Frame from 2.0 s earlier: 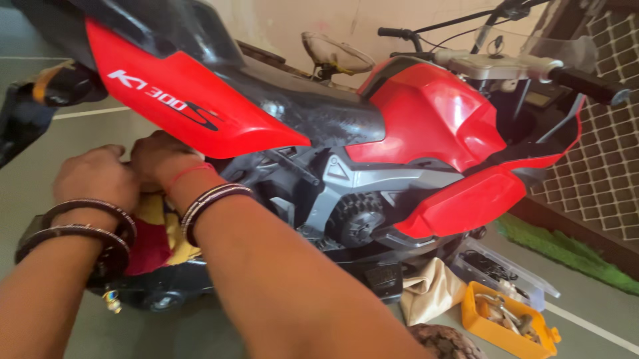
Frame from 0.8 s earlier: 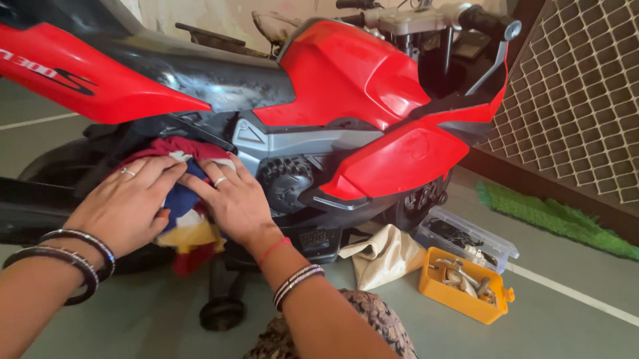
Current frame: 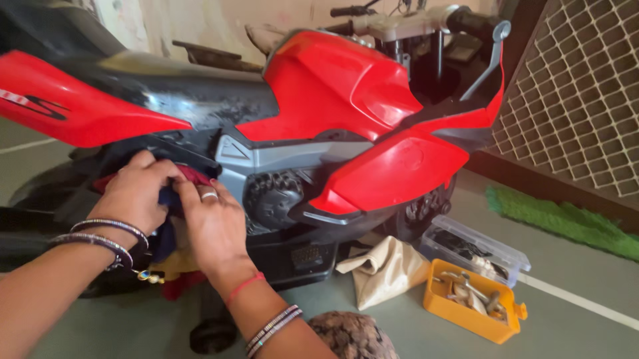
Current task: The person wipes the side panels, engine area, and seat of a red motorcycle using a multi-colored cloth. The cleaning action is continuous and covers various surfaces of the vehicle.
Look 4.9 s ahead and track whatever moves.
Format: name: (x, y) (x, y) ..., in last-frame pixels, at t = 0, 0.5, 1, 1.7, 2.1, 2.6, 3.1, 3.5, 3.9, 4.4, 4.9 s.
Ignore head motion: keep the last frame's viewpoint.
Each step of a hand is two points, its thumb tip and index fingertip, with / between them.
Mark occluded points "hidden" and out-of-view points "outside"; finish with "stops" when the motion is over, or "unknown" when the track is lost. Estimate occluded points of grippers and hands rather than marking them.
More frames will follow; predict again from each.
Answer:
multi-colored striped cloth: (170, 217) (173, 180) (185, 193) (200, 188) (203, 180) (200, 205) (205, 231) (233, 237) (239, 230) (242, 234) (256, 238)
left hand: (163, 206)/(180, 177) (147, 203)/(170, 148) (154, 191)/(175, 165) (189, 225)/(202, 185) (205, 225)/(214, 173) (199, 243)/(210, 211) (205, 288)/(207, 244) (224, 286)/(229, 255) (227, 276)/(232, 251) (235, 282)/(234, 254) (273, 286)/(267, 242)
right hand: (177, 216)/(180, 182) (172, 200)/(169, 152) (192, 189)/(174, 169) (207, 225)/(202, 193) (227, 209)/(218, 181) (203, 249)/(212, 214) (228, 260)/(225, 239) (236, 271)/(244, 242) (238, 264)/(249, 236) (240, 263)/(247, 238) (288, 262)/(284, 242)

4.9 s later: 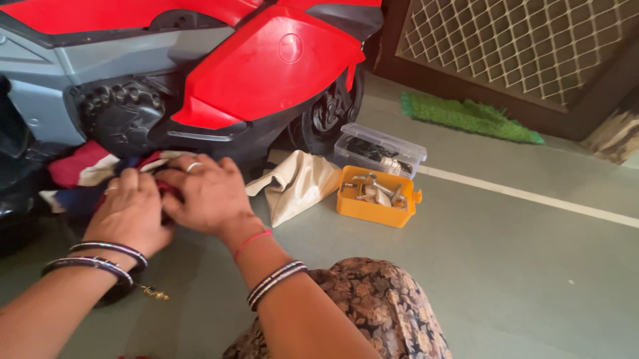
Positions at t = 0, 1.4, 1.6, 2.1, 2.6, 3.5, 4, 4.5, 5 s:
multi-colored striped cloth: (125, 177) (113, 194) (120, 191) (163, 184) (126, 194) (99, 111) (120, 166) (111, 107) (121, 136)
left hand: (165, 229)/(147, 182) (133, 261)/(120, 203) (163, 263)/(136, 199) (197, 246)/(201, 171) (154, 251)/(143, 201) (108, 180)/(103, 103) (120, 216)/(118, 178) (114, 168)/(111, 97) (139, 191)/(109, 134)
right hand: (168, 199)/(162, 177) (123, 242)/(124, 208) (158, 221)/(149, 204) (203, 213)/(207, 159) (149, 241)/(136, 199) (136, 173)/(106, 112) (154, 202)/(128, 183) (128, 152)/(126, 90) (135, 189)/(129, 144)

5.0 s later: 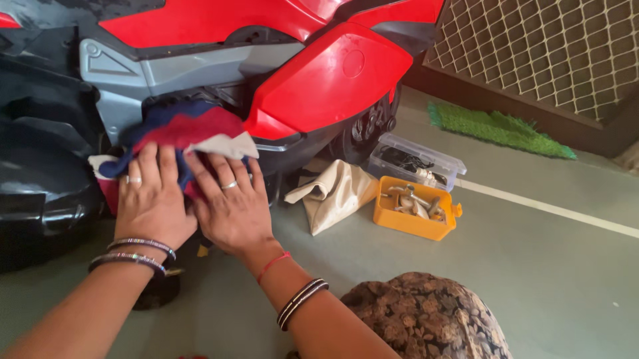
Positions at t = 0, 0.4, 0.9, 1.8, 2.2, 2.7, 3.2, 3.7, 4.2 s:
multi-colored striped cloth: (180, 148) (168, 198) (172, 209) (189, 270) (205, 259) (215, 272) (206, 271) (207, 283) (198, 267)
left hand: (190, 200)/(167, 146) (180, 225)/(163, 208) (179, 246)/(164, 216) (147, 243)/(159, 253) (160, 233)/(173, 239) (182, 232)/(181, 257) (147, 241)/(175, 249) (184, 259)/(170, 270) (166, 245)/(176, 239)
right hand: (193, 199)/(191, 156) (183, 224)/(190, 215) (187, 238)/(182, 220) (165, 276)/(183, 265) (156, 269)/(207, 264) (177, 274)/(211, 267) (155, 299)/(196, 266) (180, 289)/(196, 276) (164, 291)/(202, 265)

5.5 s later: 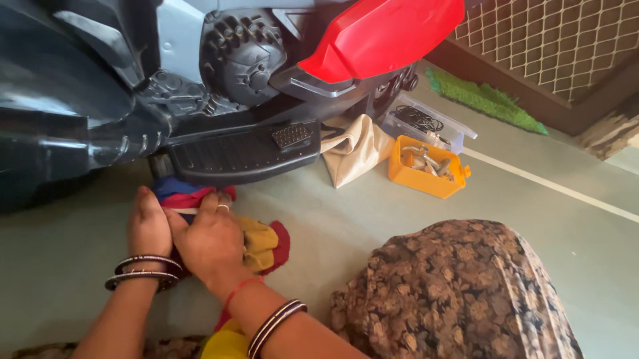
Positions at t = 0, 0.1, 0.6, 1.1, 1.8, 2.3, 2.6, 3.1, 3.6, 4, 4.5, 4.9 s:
multi-colored striped cloth: (215, 219) (215, 227) (205, 247) (224, 240) (236, 238) (231, 245) (244, 249) (223, 239) (263, 223) (229, 245) (245, 242) (249, 234)
left hand: (143, 188)/(150, 188) (146, 202)/(152, 202) (183, 224)/(156, 219) (120, 193)/(168, 198) (114, 198)/(165, 209) (126, 190)/(174, 196) (121, 194)/(163, 205) (110, 189)/(165, 193) (110, 194)/(150, 200) (151, 203)/(156, 220) (203, 229)/(163, 250) (165, 220)/(163, 226)
right hand: (169, 212)/(213, 193) (167, 221)/(212, 198) (212, 242)/(225, 216) (153, 245)/(202, 210) (237, 197)/(243, 207) (165, 254)/(216, 205) (198, 233)/(207, 208) (162, 242)/(176, 216) (217, 198)/(230, 201) (198, 219)/(211, 235) (230, 207)/(239, 225) (174, 236)/(202, 208)

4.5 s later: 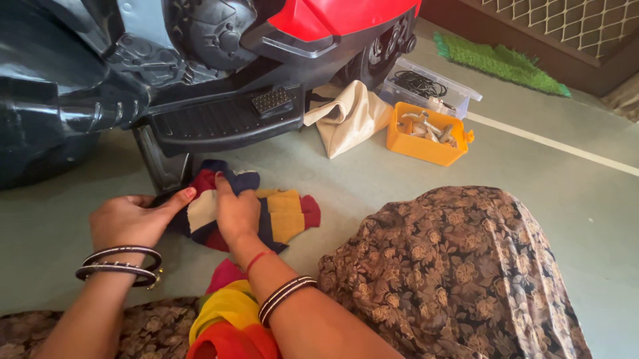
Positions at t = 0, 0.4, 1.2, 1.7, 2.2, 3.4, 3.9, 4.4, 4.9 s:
multi-colored striped cloth: (238, 209) (231, 196) (240, 204) (242, 207) (227, 197) (191, 194) (169, 66) (220, 106) (211, 138)
left hand: (193, 195)/(158, 216) (157, 188)/(159, 196) (156, 174)/(159, 169) (161, 176)/(164, 164) (125, 155)/(154, 164) (90, 157)/(129, 169) (116, 128)/(141, 139) (174, 133)/(171, 124) (130, 90)/(134, 79)
right hand: (219, 175)/(232, 194) (152, 194)/(185, 172) (201, 176)/(219, 204) (204, 179)/(222, 209) (170, 175)/(200, 190) (137, 236)/(129, 209) (159, 96)/(147, 53) (205, 119)/(193, 95) (158, 159)/(138, 144)

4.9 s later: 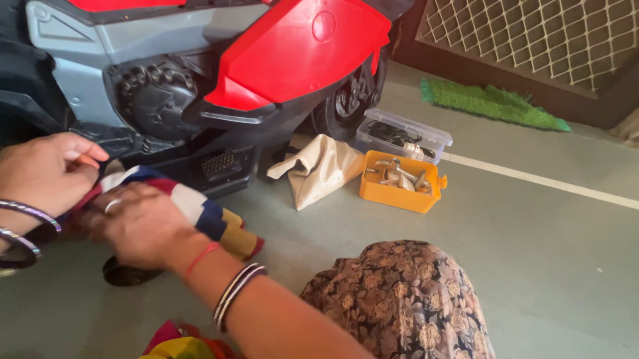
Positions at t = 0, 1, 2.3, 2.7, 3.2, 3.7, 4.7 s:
multi-colored striped cloth: (168, 204) (192, 197) (192, 185) (169, 205) (172, 195) (156, 155) (161, 150)
left hand: (92, 169)/(98, 158) (94, 174)/(107, 156) (145, 181)/(145, 165) (115, 207)/(111, 177) (127, 125)/(127, 117) (133, 159)/(139, 90) (141, 140)/(137, 95)
right hand: (104, 235)/(86, 222) (134, 216)/(114, 195) (199, 206)/(162, 174) (164, 215)/(123, 196) (173, 177)/(173, 142) (144, 162)/(129, 108) (143, 134)/(158, 89)

